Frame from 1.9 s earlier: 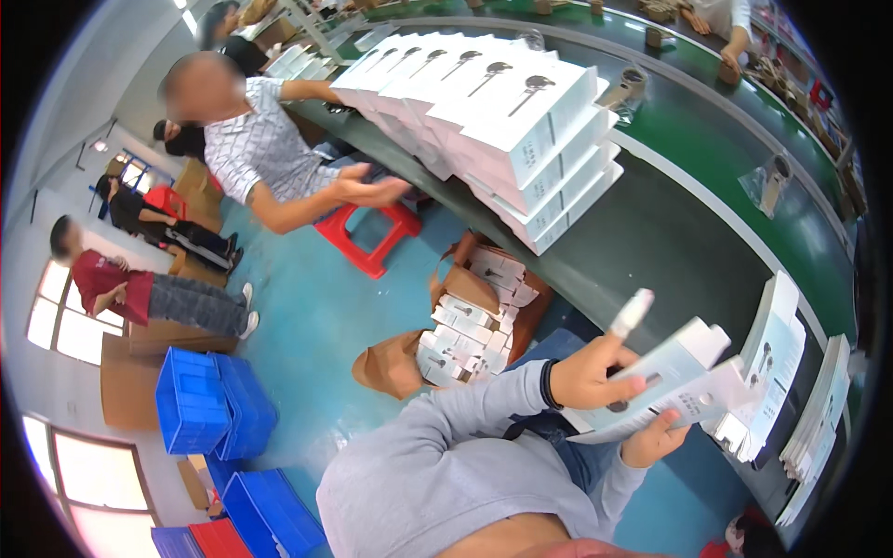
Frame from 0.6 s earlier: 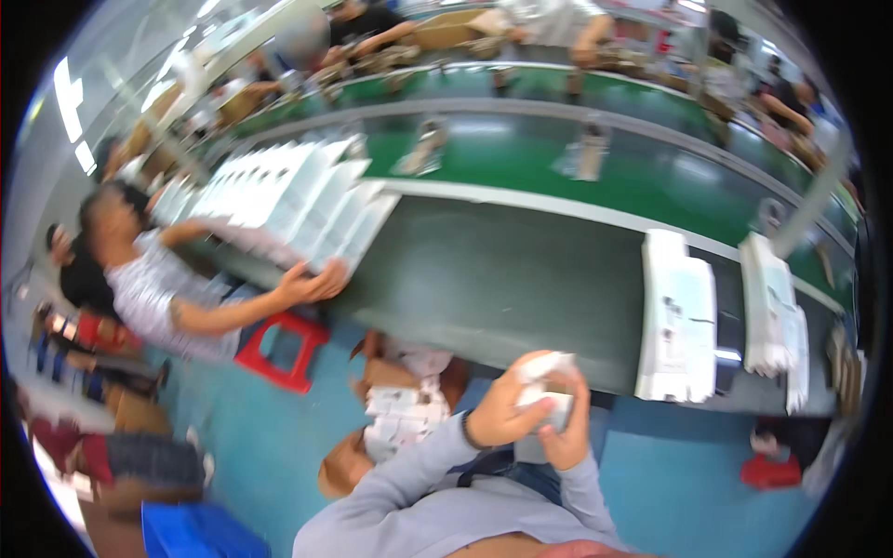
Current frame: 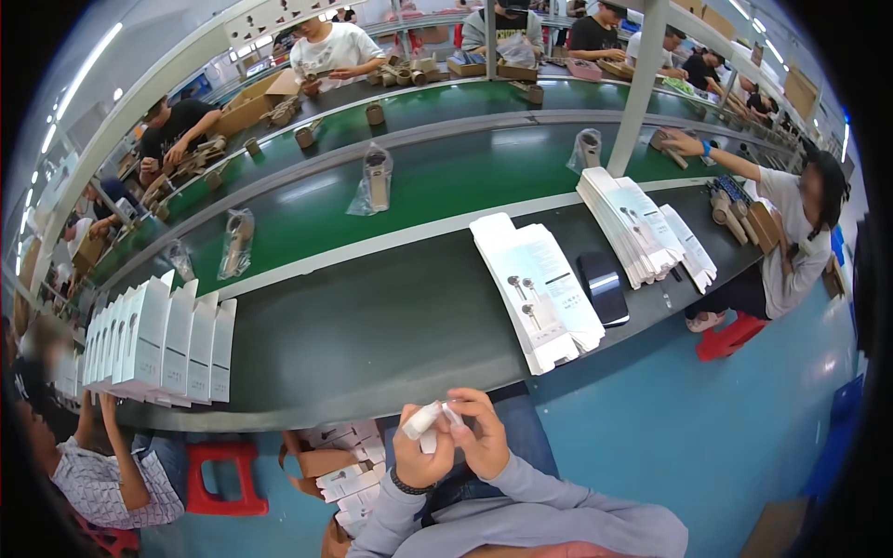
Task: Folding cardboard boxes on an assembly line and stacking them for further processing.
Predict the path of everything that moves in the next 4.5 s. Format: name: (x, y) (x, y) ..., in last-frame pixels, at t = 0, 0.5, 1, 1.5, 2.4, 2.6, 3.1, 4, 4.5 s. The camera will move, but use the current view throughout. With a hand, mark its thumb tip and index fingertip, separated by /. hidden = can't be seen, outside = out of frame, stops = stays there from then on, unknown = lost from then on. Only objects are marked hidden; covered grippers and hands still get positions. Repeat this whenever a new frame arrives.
white and pale blue carton: (437, 425) (445, 438) (425, 433) (369, 423) (233, 358) (232, 358) (231, 345) (228, 336) (227, 351)
white and pale blue carton: (537, 290) (537, 290) (537, 290) (537, 290) (551, 287) (532, 282) (482, 334) (437, 386) (436, 385)
left hand: (446, 428)/(431, 404) (478, 454)/(450, 409) (440, 452)/(397, 398) (302, 459)/(268, 406) (236, 395)/(205, 399) (234, 391)/(201, 396) (230, 376)/(196, 385) (241, 359)/(236, 334) (318, 392)/(276, 345)
right hand: (458, 425)/(455, 405) (445, 431)/(449, 423) (444, 457)/(446, 396) (469, 439)/(469, 369) (602, 355)/(600, 337) (610, 358)/(611, 341) (568, 371)/(550, 362) (530, 385)/(508, 379) (520, 371)/(503, 372)

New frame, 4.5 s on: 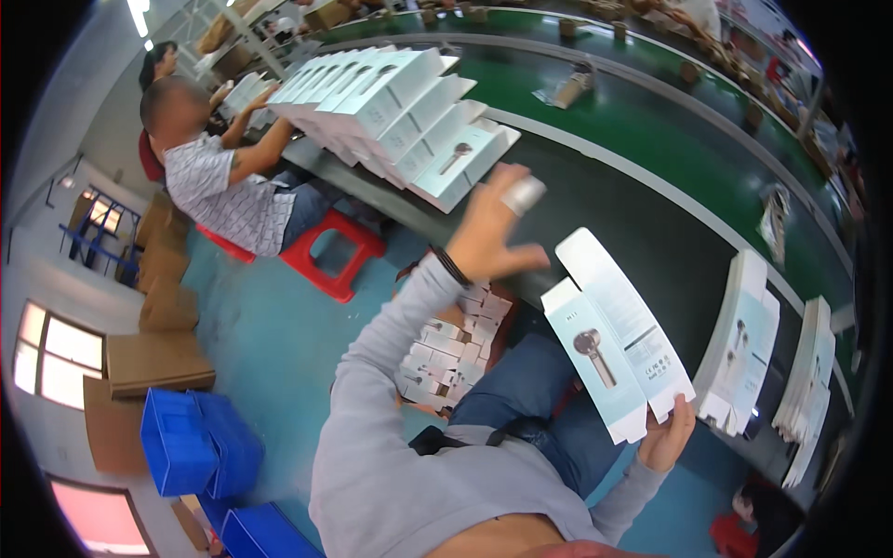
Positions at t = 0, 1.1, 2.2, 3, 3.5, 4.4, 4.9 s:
white and pale blue carton: (617, 339) (629, 371) (606, 383) (597, 379) (578, 376) (444, 142) (445, 144)
white and pale blue carton: (739, 346) (739, 346) (739, 346) (739, 346) (739, 346) (739, 346) (759, 366)
left hand: (535, 260)/(536, 193) (621, 368)/(602, 294) (602, 403)/(627, 356) (607, 394)/(627, 340) (600, 435)/(634, 367) (429, 173)/(370, 152) (526, 257)/(473, 200)
right hand: (686, 393)/(674, 380) (642, 386)/(655, 373) (601, 398)/(639, 351) (626, 391)/(623, 376) (598, 377)/(608, 367) (692, 416)/(728, 385) (736, 442)/(749, 426)

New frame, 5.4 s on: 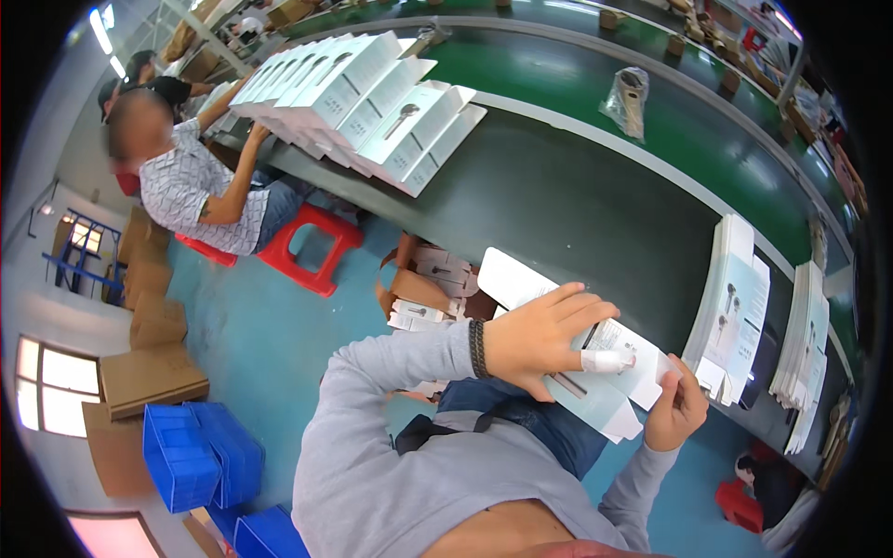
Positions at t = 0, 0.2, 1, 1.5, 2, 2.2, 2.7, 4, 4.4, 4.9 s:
white and pale blue carton: (586, 349) (575, 349) (581, 353) (624, 347) (604, 349) (620, 343) (612, 372) (587, 368) (577, 349) (573, 341)
left hand: (555, 399)/(630, 369) (554, 401)/(632, 357) (554, 403)/(621, 362) (612, 356)/(609, 293) (565, 407)/(600, 334) (600, 392)/(602, 310) (590, 417)/(627, 346) (597, 424)/(628, 345) (586, 425)/(611, 316) (569, 401)/(601, 291)
right hand: (672, 372)/(673, 358) (668, 366)/(670, 351) (626, 376)/(665, 321) (638, 364)/(646, 340) (627, 366)/(634, 334) (653, 372)/(667, 329) (577, 395)/(627, 341) (587, 366)/(596, 347) (590, 353)/(607, 317) (547, 379)/(602, 320)

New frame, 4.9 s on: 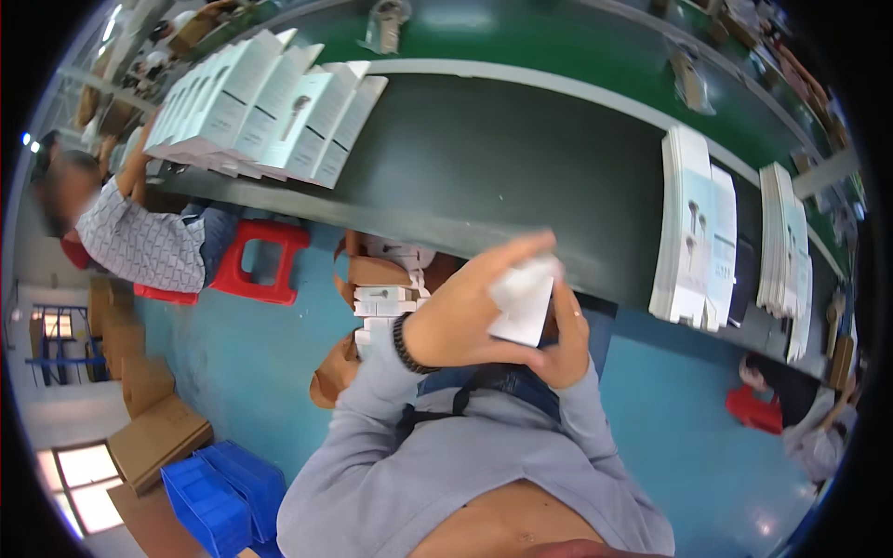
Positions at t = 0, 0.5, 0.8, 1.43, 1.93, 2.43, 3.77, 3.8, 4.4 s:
white and pale blue carton: (519, 304) (250, 114) (278, 105) stops
white and pale blue carton: (699, 230) (699, 230) (707, 236) (570, 253) (549, 304) (572, 273) (540, 306) (540, 305) (525, 317)
left hand: (530, 371)/(533, 247) (238, 171)/(198, 172) (259, 144)/(211, 155) (534, 331)/(581, 293) (526, 323)/(527, 254) (531, 311)/(528, 253) (543, 331)/(541, 268) (542, 324)/(536, 260) (554, 379)/(557, 304)
right hand: (505, 347)/(550, 271) (639, 322)/(661, 275) (661, 328)/(674, 290) (683, 319)/(668, 306) (592, 327)/(589, 297) (568, 311)/(571, 290) (555, 332)/(570, 277) (557, 326)/(571, 275) (532, 313)/(536, 300)

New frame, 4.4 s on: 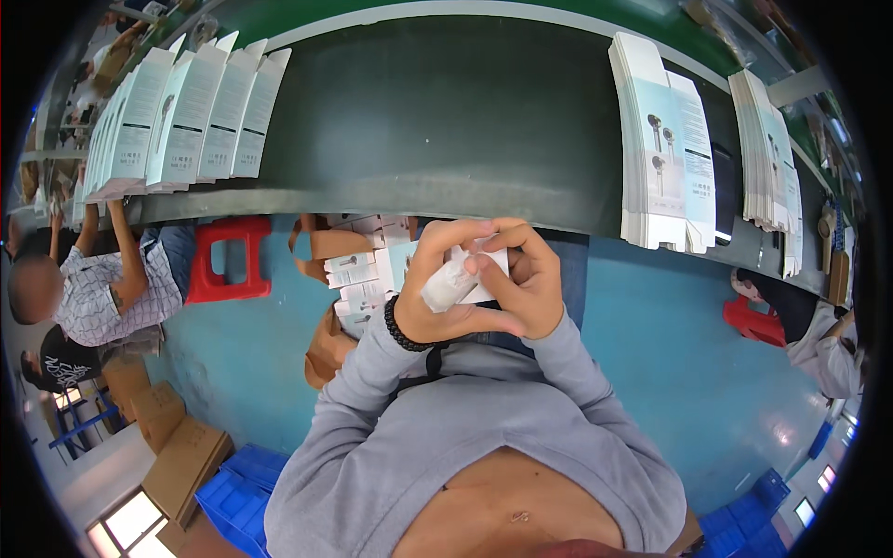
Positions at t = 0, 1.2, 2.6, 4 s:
white and pale blue carton: (463, 275) (149, 126) (129, 136) (129, 136)
white and pale blue carton: (667, 146) (667, 146) (525, 226) (519, 252)
left hand: (518, 334)/(487, 259) (150, 163)/(109, 193) (517, 248)/(471, 174) (524, 293)/(532, 218)
right hand: (481, 263)/(483, 248) (648, 251)/(671, 198) (546, 270)/(533, 225) (520, 298)/(543, 207)

